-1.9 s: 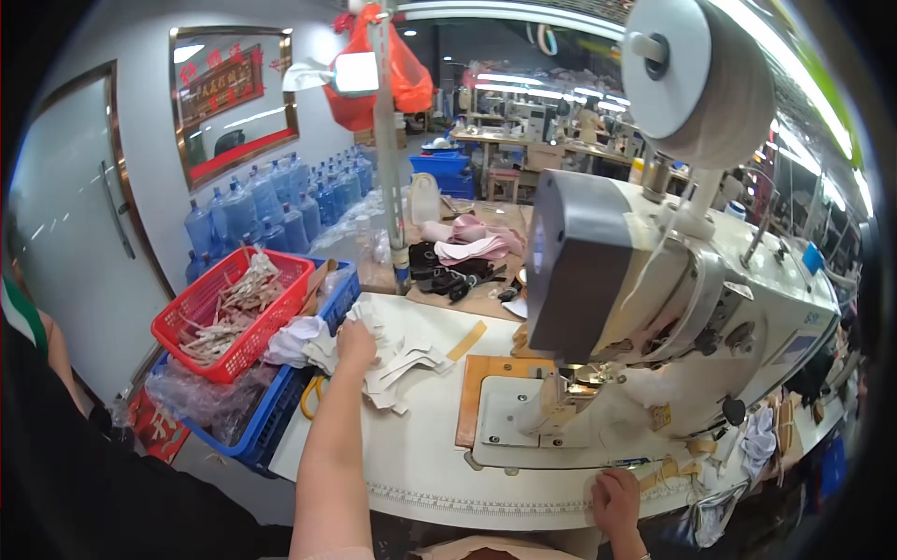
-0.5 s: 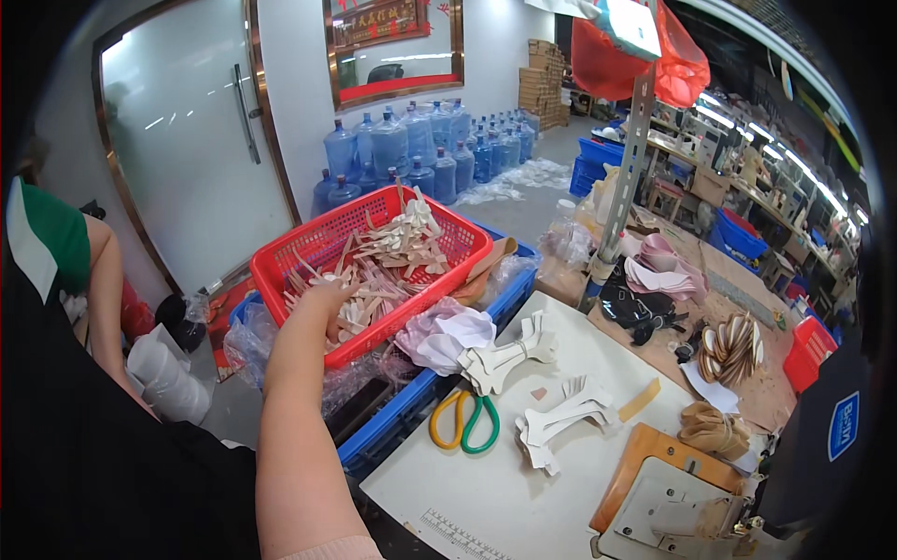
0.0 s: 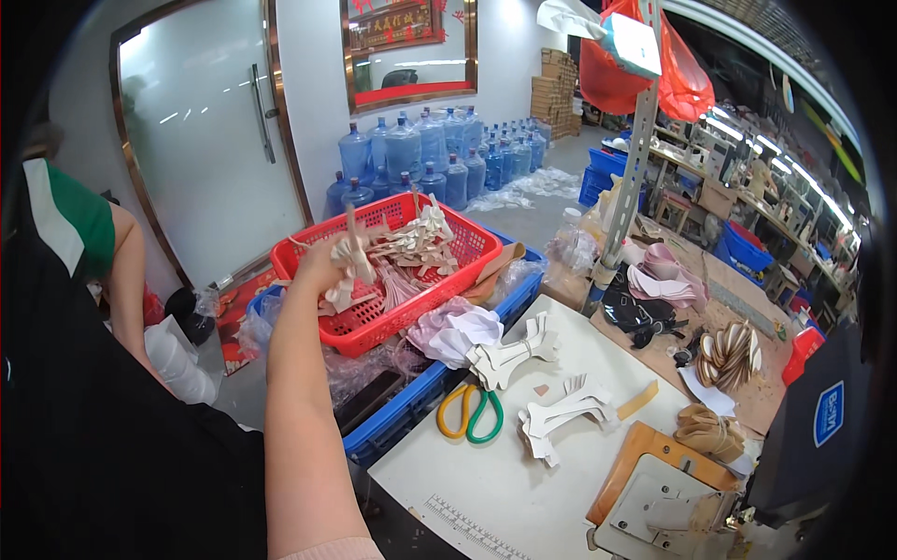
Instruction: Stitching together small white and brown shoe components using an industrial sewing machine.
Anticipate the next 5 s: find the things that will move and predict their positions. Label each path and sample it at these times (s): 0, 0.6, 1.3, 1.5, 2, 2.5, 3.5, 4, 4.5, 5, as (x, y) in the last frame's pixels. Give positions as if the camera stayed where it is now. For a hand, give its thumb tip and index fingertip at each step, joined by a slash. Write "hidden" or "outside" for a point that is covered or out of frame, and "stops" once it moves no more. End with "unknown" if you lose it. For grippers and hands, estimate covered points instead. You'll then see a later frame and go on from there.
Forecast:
bunch of white flower straps: (349, 269) (643, 451) (638, 498) outside stops
white flower strap with long tail: hidden (340, 300) (340, 300) (334, 300) (323, 300) (316, 288) (354, 248) (530, 484) (614, 527) (598, 545)
small white flower strap: hidden (626, 366) (626, 366) (626, 366) (612, 361) (627, 452) hidden hidden hidden hidden
stack of white Y-shaped pieces: (563, 414) (563, 414) (563, 414) (563, 414) (563, 414) (563, 414) (557, 406) outside hidden hidden
red plastic basket: (388, 269) (388, 269) (388, 269) (373, 266) (378, 269) (351, 253) (401, 274) stops
left hand: (346, 272)/(345, 237) (605, 456)/(614, 441) (419, 281)/(419, 273) (344, 311)/(342, 303) (344, 340)/(340, 309) (313, 308)/(311, 303) (340, 242)/(337, 237) (525, 472)/(538, 449) (597, 519)/(613, 502) (602, 531)/(597, 531)
right hand: outside outside/(659, 555) (586, 534)/(594, 511) (591, 481)/(595, 462) (625, 377)/(628, 377) (641, 454)/(637, 449) (574, 383)/(570, 381) outside (721, 536)/(722, 521) (778, 495)/(771, 492)

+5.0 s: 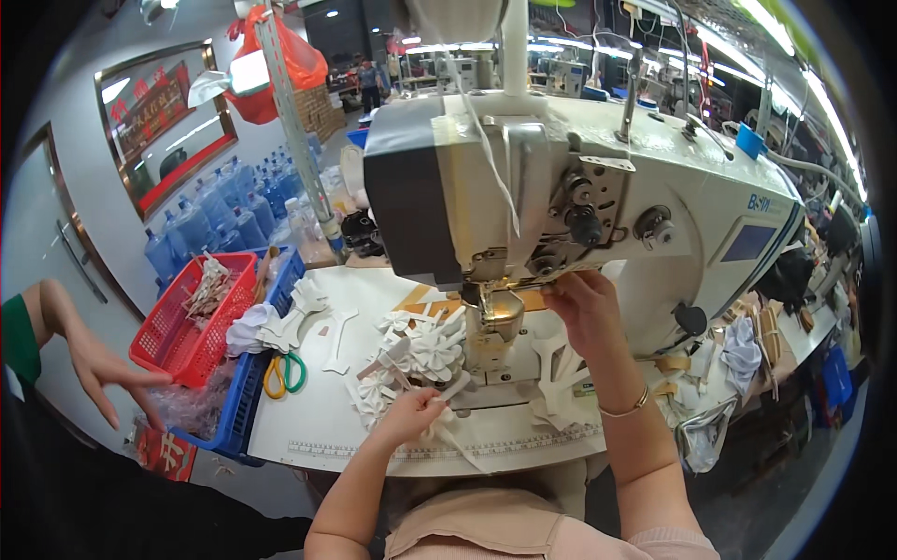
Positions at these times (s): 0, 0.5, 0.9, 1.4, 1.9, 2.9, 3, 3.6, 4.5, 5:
white flower strap with long tail: (440, 414) (427, 378) (408, 373) (439, 447) (450, 451) (454, 454) (458, 452) (450, 442) (441, 452) (453, 450)
white Y-shaped piece with brown backing: hidden hidden (509, 395) (487, 411) (533, 359) (529, 377) stops
left hand: (443, 404)/(446, 407) (431, 355)/(429, 353) (404, 363)/(414, 360) (452, 419)/(455, 419) (483, 424)/(480, 422) (489, 428)/(487, 429) (479, 421)/(483, 428) (475, 412)/(477, 418) (475, 431)/(472, 428) (486, 429)/(477, 428)
right hand: (564, 271)/(555, 275) (520, 417)/(526, 395) (546, 408)/(557, 399) (521, 463)/(530, 444) (512, 402)/(516, 410) (507, 429)/(505, 413) (509, 432)/(507, 415) (514, 430)/(512, 414) (509, 422)/(501, 410) (509, 426)/(501, 415)

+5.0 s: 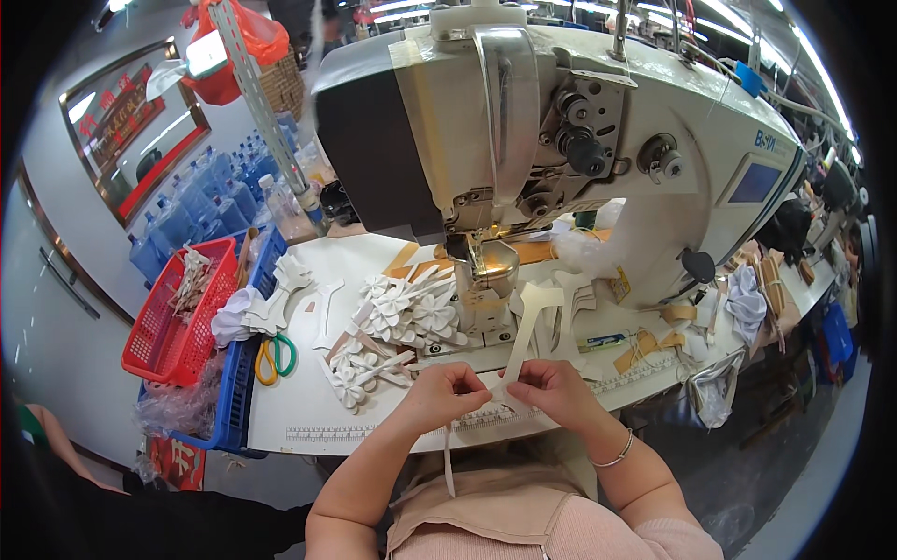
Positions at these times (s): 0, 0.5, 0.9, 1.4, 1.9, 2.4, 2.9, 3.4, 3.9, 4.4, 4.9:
white flower strap with long tail: (454, 423) (472, 412) (448, 317) (446, 311) (423, 310) (426, 291) stops
white Y-shaped piece with brown backing: (524, 336) (524, 336) (497, 280) (485, 269) (463, 281) (457, 269) stops
left hand: (488, 396)/(479, 396) (495, 391)/(491, 390) (472, 284)/(468, 290) (468, 269)/(471, 265) (436, 281)/(438, 276) (421, 268)/(428, 269) (419, 267)/(425, 270) stops
right hand: (512, 391)/(503, 379) (509, 388)/(502, 369) (525, 267)/(525, 256) (499, 267)/(499, 256) (639, 281)/(647, 267) (769, 198)/(775, 183) (758, 214)/(769, 186) (736, 236)/(744, 202) stops

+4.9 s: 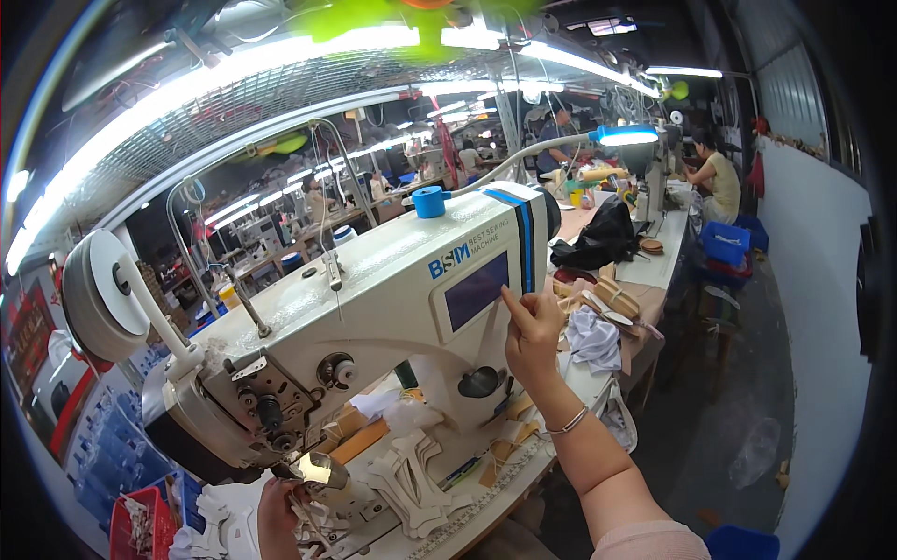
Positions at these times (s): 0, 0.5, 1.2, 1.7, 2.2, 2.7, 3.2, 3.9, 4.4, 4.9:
white flower strap with long tail: (301, 498) (300, 499) (301, 499) (302, 499) (319, 509) (319, 509) (316, 509) (309, 512) (308, 506) (302, 501)
white Y-shaped piece with brown backing: (314, 469) (313, 470) (315, 469) (316, 469) (332, 465) (331, 472) (331, 474) (325, 475) (326, 475) (310, 471)
left hand: (286, 479)/(294, 481) (287, 480)/(295, 480) (288, 480)/(294, 480) (290, 481)/(296, 478) (307, 475)/(313, 469) (315, 475)/(320, 471) (314, 477)/(316, 471) (307, 471)/(309, 470) (298, 482)/(299, 476) (286, 475)/(291, 477)
right hand: (516, 320)/(503, 292) (520, 317)/(507, 290) (520, 314)/(508, 288) (521, 321)/(510, 294) (461, 385)/(444, 369) (341, 487)/(324, 459) (339, 491)/(325, 462) (331, 489)/(324, 466) (509, 362)/(508, 347) (507, 322)/(499, 294)

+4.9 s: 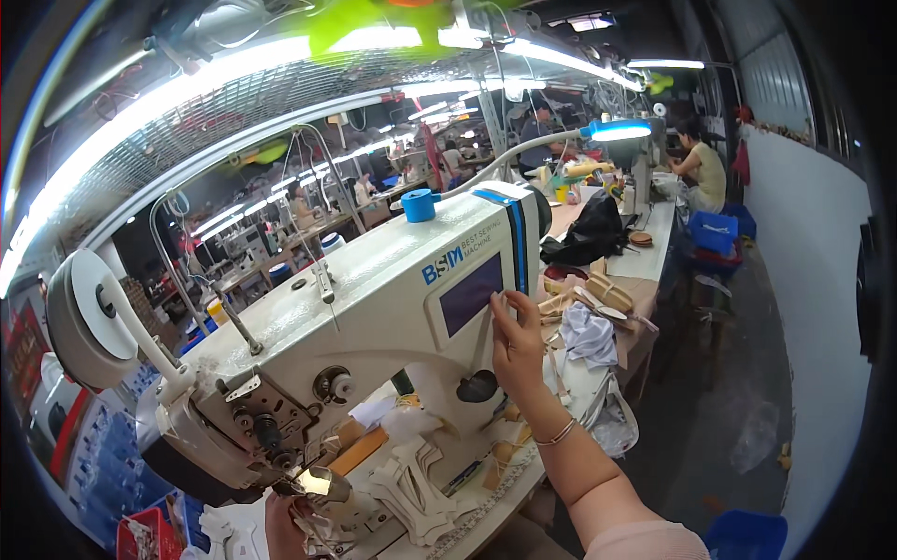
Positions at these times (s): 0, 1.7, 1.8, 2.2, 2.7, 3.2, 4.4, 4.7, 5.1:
white flower strap with long tail: (308, 514) (341, 517) (341, 521) (360, 522) (368, 515) (362, 513) (319, 489) stops
white Y-shaped piece with brown backing: (314, 483) (321, 479) (320, 480) (330, 475) (339, 477) (334, 477) (332, 520) (336, 524) (343, 523)
left hand: (290, 489)/(295, 490) (319, 497)/(314, 493) (319, 501)/(310, 495) (337, 508)/(332, 497) (336, 505)/(329, 493) (315, 467)/(305, 449) (320, 492)/(317, 482) (319, 490)/(317, 481) (309, 488)/(308, 481)
right hand: (506, 323)/(497, 296) (376, 468)/(349, 466) (367, 466)/(339, 463) (352, 459)/(337, 457) (356, 455)/(343, 450) (357, 463)/(342, 460) (353, 472)/(332, 478) stops

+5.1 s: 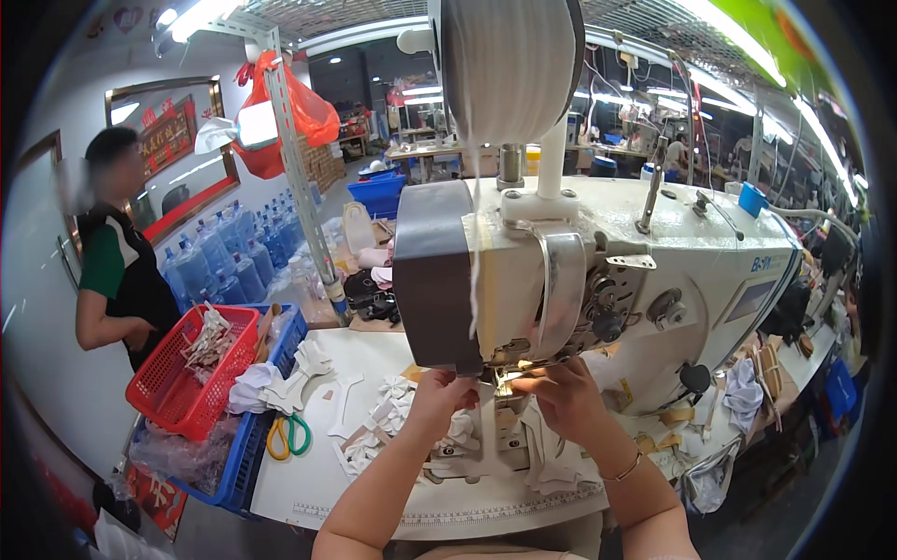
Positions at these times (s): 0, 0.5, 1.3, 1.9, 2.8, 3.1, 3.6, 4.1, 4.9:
white flower strap with long tail: (485, 384) (479, 403) (469, 436) (478, 426) (481, 429) hidden hidden hidden (450, 528)
white Y-shaped piece with brown backing: (488, 431) (502, 392) (514, 387) (506, 380) (507, 382) (462, 394) (429, 446) (473, 463) (474, 465)
small thread snips: hidden hidden hidden hidden hidden (595, 443) (551, 463) (492, 483) (522, 479)
left hand: (473, 379)/(475, 371) (484, 403)/(478, 404) (476, 396)/(481, 387) (475, 392)/(483, 388) (477, 393)/(483, 389) (448, 375)/(452, 371) (411, 479)/(417, 479) (450, 502)/(461, 499) (447, 478)/(443, 470)
right hand: (541, 393)/(520, 385) (530, 419)/(516, 402) (541, 379)/(529, 373) (523, 400)/(517, 390) (530, 399)/(519, 390) (607, 446)/(605, 436) (618, 449)/(610, 438) (500, 492)/(503, 474) (520, 486)/(527, 469)

